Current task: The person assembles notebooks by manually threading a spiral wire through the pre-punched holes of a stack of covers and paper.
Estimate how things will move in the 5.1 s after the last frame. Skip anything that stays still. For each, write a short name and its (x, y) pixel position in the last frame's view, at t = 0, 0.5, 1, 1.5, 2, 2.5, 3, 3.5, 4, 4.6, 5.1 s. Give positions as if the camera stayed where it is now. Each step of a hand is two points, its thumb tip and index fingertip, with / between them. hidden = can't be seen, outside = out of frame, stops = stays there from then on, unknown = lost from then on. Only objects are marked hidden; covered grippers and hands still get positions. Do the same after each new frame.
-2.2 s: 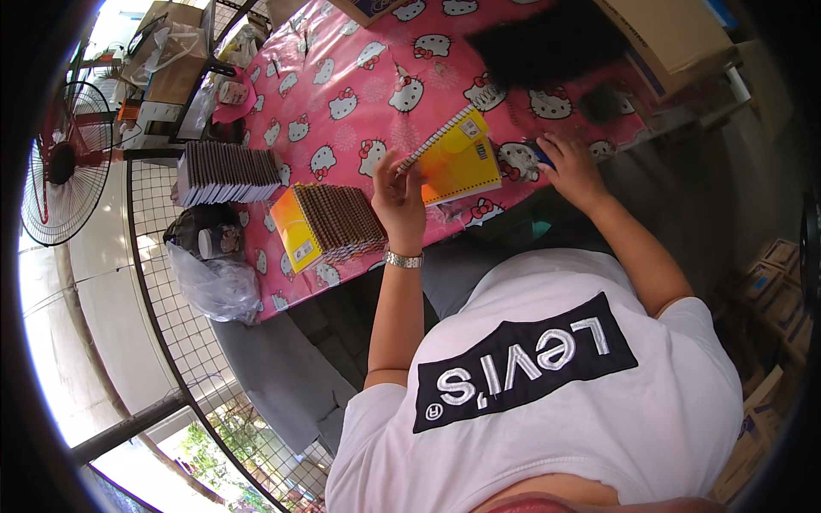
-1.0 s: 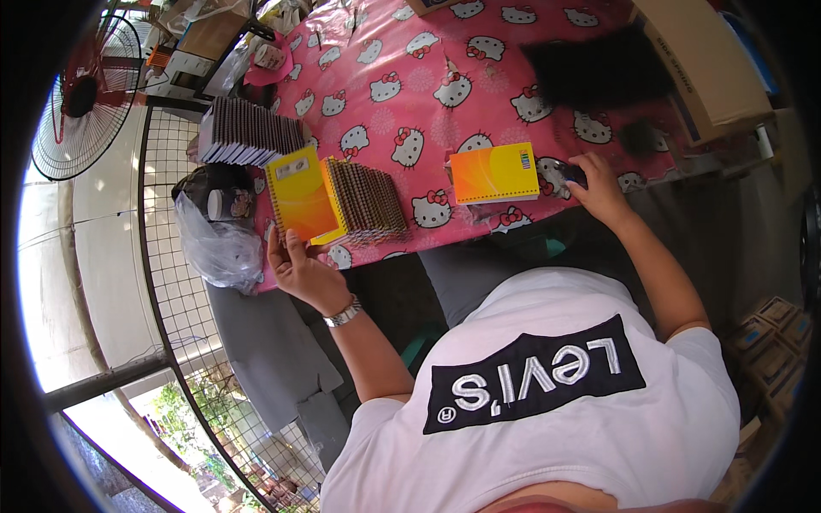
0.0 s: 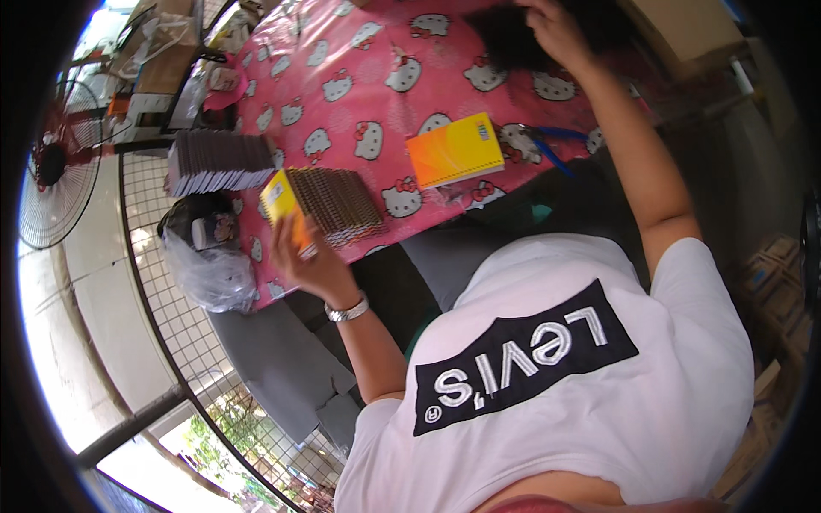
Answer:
yellow-orange notebook: (454, 151) (483, 136) (483, 137) (491, 138) (502, 134) (500, 140) (481, 141) (475, 143) stops
dark green rubber pad: (607, 88) (607, 88) (607, 88) (607, 88) (607, 88) (607, 88) (511, 104) (518, 120) (522, 122) (505, 113) (522, 133)
black spiral wire: (526, 18) (534, 108) (512, 135) (516, 134) (508, 146) (494, 155) (498, 153) stops
left hand: (321, 218)/(303, 210) (469, 170)/(472, 154) (466, 165)/(473, 151) (455, 142)/(460, 125) (466, 144)/(468, 132) (470, 156)/(470, 136) (454, 152)/(450, 134) (458, 153)/(448, 138) (457, 157)/(445, 141) (471, 160)/(452, 146) (464, 158)/(448, 143)
right hand: (530, 17)/(522, 4) (530, 99)/(519, 96) (509, 130)/(492, 113) (508, 133)/(495, 117) (504, 136)/(489, 125) (499, 138)/(494, 115) (526, 117)/(497, 93) (503, 131)/(500, 107) (500, 134)/(493, 131) (532, 127)/(504, 106) (545, 136)/(518, 121)

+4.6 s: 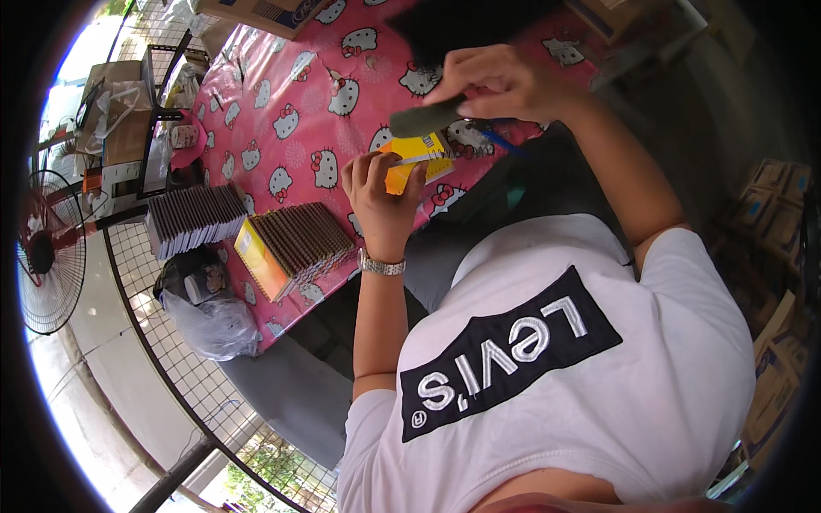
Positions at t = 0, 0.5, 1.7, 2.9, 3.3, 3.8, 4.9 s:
yellow-orange notebook: (405, 162) (404, 162) (390, 137) (371, 137) (245, 294) (259, 249) (257, 258)
yellow-orange notebook: (434, 171) (434, 171) (434, 171) (434, 171) (434, 171) (434, 171) (413, 149)
blue-handled pliers: (498, 137) (498, 137) (498, 137) (387, 194) (484, 138) (499, 129) (499, 129)
dark green rubber pad: (425, 119) (446, 136) (550, 61) stops
black spiral wire: (455, 153) (446, 153) (376, 129) (377, 131) (327, 181) (273, 244) hidden
left hand: (420, 168)/(397, 158) (412, 167)/(393, 157) (361, 169)/(357, 160) (347, 186)/(338, 174) (203, 239)/(207, 236) (262, 258)/(249, 248) (421, 181)/(415, 168)
right hand: (467, 122)/(433, 108) (482, 128)/(449, 121) (544, 80)/(541, 57) (413, 200)/(396, 173) (476, 108)/(473, 93) (418, 37)/(422, 29) (494, 127)/(467, 109)

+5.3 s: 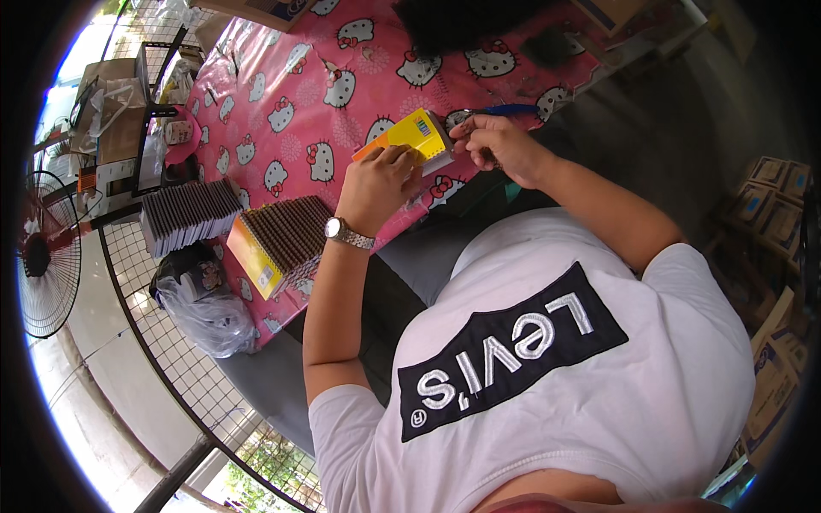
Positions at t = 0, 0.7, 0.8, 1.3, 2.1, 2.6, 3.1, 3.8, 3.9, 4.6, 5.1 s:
yellow-orange notebook: (408, 140) (407, 137) (405, 139) (412, 133) (421, 130) (399, 144) (399, 148) (399, 149) (398, 145) (393, 127) (394, 126)
blue-handled pliers: (498, 113) (498, 113) (498, 113) (498, 113) (498, 113) (498, 113) (498, 113) (498, 113) (498, 113) (498, 113) (435, 157)
dark green rubber pad: (546, 47) (546, 47) (546, 47) (546, 47) (546, 47) (504, 64) (431, 107) (408, 111) (379, 117) (542, 54) (542, 54)
black spiral wire: (467, 139) (461, 141) (464, 139) (458, 137) (448, 132) (443, 145) (440, 144) (406, 146) (399, 143) (378, 117) (381, 117)
left hand: (417, 171)/(416, 159) (417, 173)/(416, 156) (412, 171)/(412, 152) (403, 135)/(398, 117) (419, 147)/(418, 127) (412, 154)/(407, 138) (416, 157)/(399, 139) (374, 162)/(364, 146) (374, 160)/(364, 144) (359, 157)/(358, 147) (365, 158)/(358, 147)
right hand: (470, 145)/(454, 136) (457, 142)/(449, 138) (459, 134)/(449, 134) (435, 155)/(421, 122) (446, 137)/(427, 110) (497, 84)/(493, 58) (434, 120)/(419, 116) (408, 134)/(392, 127) (402, 129)/(387, 127) (512, 95)/(513, 59) (447, 167)/(426, 132)

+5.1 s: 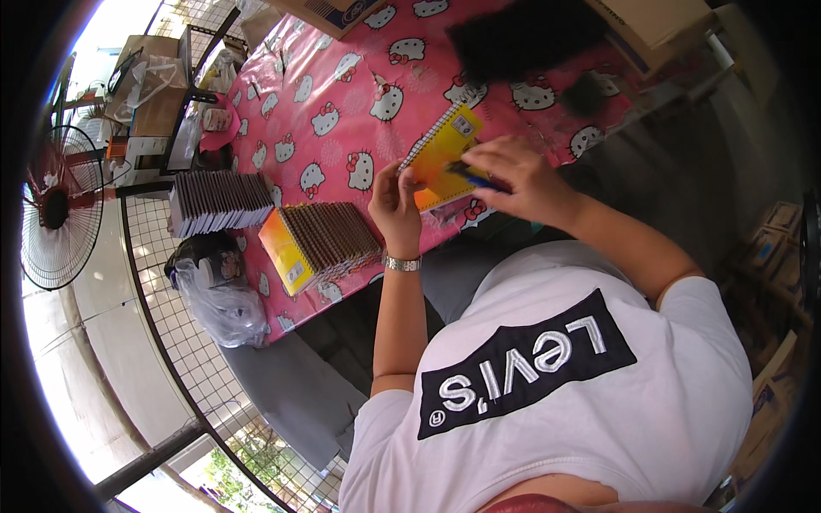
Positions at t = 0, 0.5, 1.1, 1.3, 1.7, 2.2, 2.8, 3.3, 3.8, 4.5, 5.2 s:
yellow-orange notebook: (441, 145) (441, 144) (278, 250) stops
yellow-orange notebook: (443, 189) (443, 189) (443, 189) (443, 189) (443, 189) (455, 162) (466, 157) (460, 162) (450, 170) (449, 172) (440, 167)
blue-handled pliers: (480, 180) (428, 186) (536, 156) stops
dark green rubber pad: (584, 95) (584, 95) (584, 95) (584, 95) (584, 95) (584, 95) (584, 95) (584, 95) (579, 98) (463, 155) (440, 140)
black spiral wire: (428, 135) (430, 135) (296, 240) (298, 244) hidden hidden hidden hidden hidden hidden hidden
black spiral wire: hidden hidden hidden hidden hidden (518, 130) (493, 158) (484, 167) (483, 178) (480, 173) (444, 168)
left hand: (408, 172)/(403, 161) (406, 180)/(401, 164) (274, 286)/(265, 283) (284, 288)/(276, 284) (409, 218)/(394, 202) (456, 198)/(460, 187) (444, 170)/(445, 154) (451, 174)/(451, 156) (461, 182)/(462, 164) (449, 181)/(437, 163) (416, 181)/(406, 169)
right hand: (486, 191)/(472, 155) (440, 208)/(429, 184) (498, 70)/(503, 57) (486, 53)/(494, 43) (486, 35)/(493, 19) (523, 126)/(504, 110) (493, 151)/(476, 141) (487, 170)/(476, 155) (567, 116)/(573, 94) (477, 162)/(460, 145) (448, 158)/(429, 149)

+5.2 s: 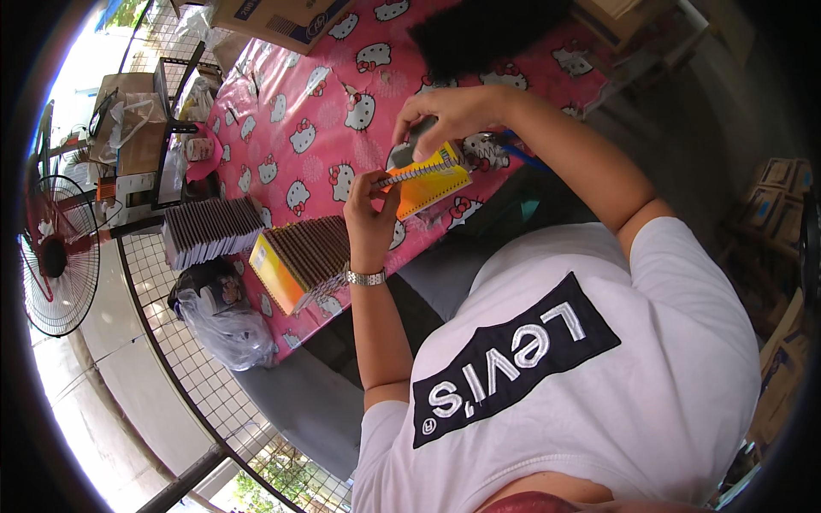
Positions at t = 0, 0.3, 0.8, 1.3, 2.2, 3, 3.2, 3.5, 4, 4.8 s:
yellow-orange notebook: (418, 171) (421, 173) (421, 150) (424, 145) (277, 268) stops
yellow-orange notebook: (434, 191) (434, 191) (434, 191) (434, 191) (434, 191) (433, 165) (436, 162) (439, 162) (435, 163) (439, 156)
blue-handled pliers: (513, 147) (513, 147) (516, 147) (433, 194) (507, 146) stops
dark green rubber pad: (410, 145) (463, 101) (555, 76) stops
black spiral wire: (422, 171) (422, 170) (407, 147) (415, 138) (289, 260) hidden hidden hidden hidden hidden
black spiral wire: hidden hidden hidden hidden hidden hidden (488, 82) (495, 122) (486, 133) (468, 154)
left hand: (397, 187)/(386, 176) (397, 184)/(387, 175) (384, 183)/(381, 172) (398, 188)/(390, 172) (271, 269)/(256, 257) (443, 198)/(436, 179) (441, 196)/(439, 179) (438, 193)/(438, 181) (430, 185)/(432, 175) (422, 172)/(423, 159)
right hand: (423, 160)/(404, 154) (473, 121)/(466, 95) (515, 157)/(512, 125) (444, 213)/(428, 179) (463, 50)/(467, 40) (478, 41)/(466, 26) (497, 84)/(474, 66) (498, 126)/(477, 109) (479, 191)/(468, 173) (463, 150)/(451, 141)

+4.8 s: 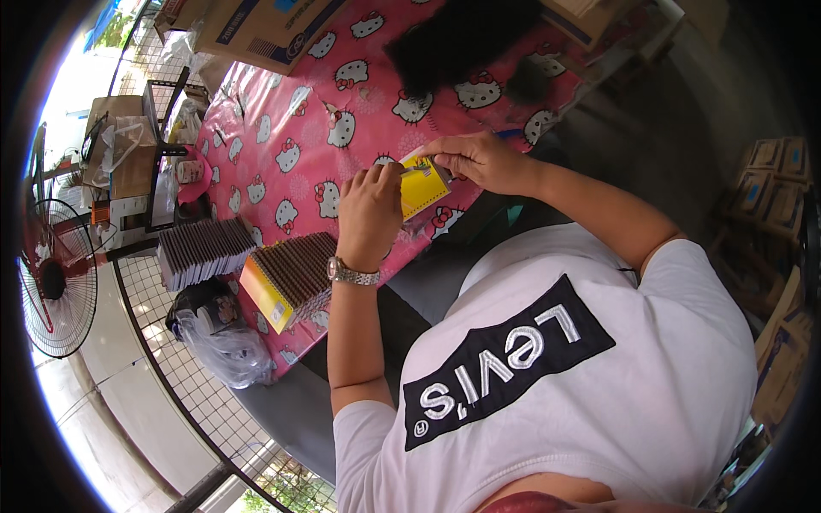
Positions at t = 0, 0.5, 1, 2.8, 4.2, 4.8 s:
yellow-orange notebook: (408, 172) (414, 168) (419, 174) (404, 184) (377, 168) (244, 287)
blue-handled pliers: (508, 135) (508, 135) (508, 135) (508, 135) (374, 222) (476, 144)
dark green rubber pad: (527, 81) (527, 81) (527, 81) (406, 161) (524, 80) (524, 80)
black spiral wire: (443, 165) (441, 175) (433, 181) (413, 183) (377, 163) (267, 273)
left hand: (400, 186)/(400, 174) (412, 182)/(411, 171) (421, 188)/(417, 172) (387, 191)/(378, 177) (368, 205)/(362, 193) (248, 324)/(241, 318)
right hand: (437, 163)/(425, 154) (445, 168)/(431, 158) (438, 183)/(424, 154) (396, 168)/(393, 170) (406, 224)/(379, 200) (485, 151)/(474, 125)

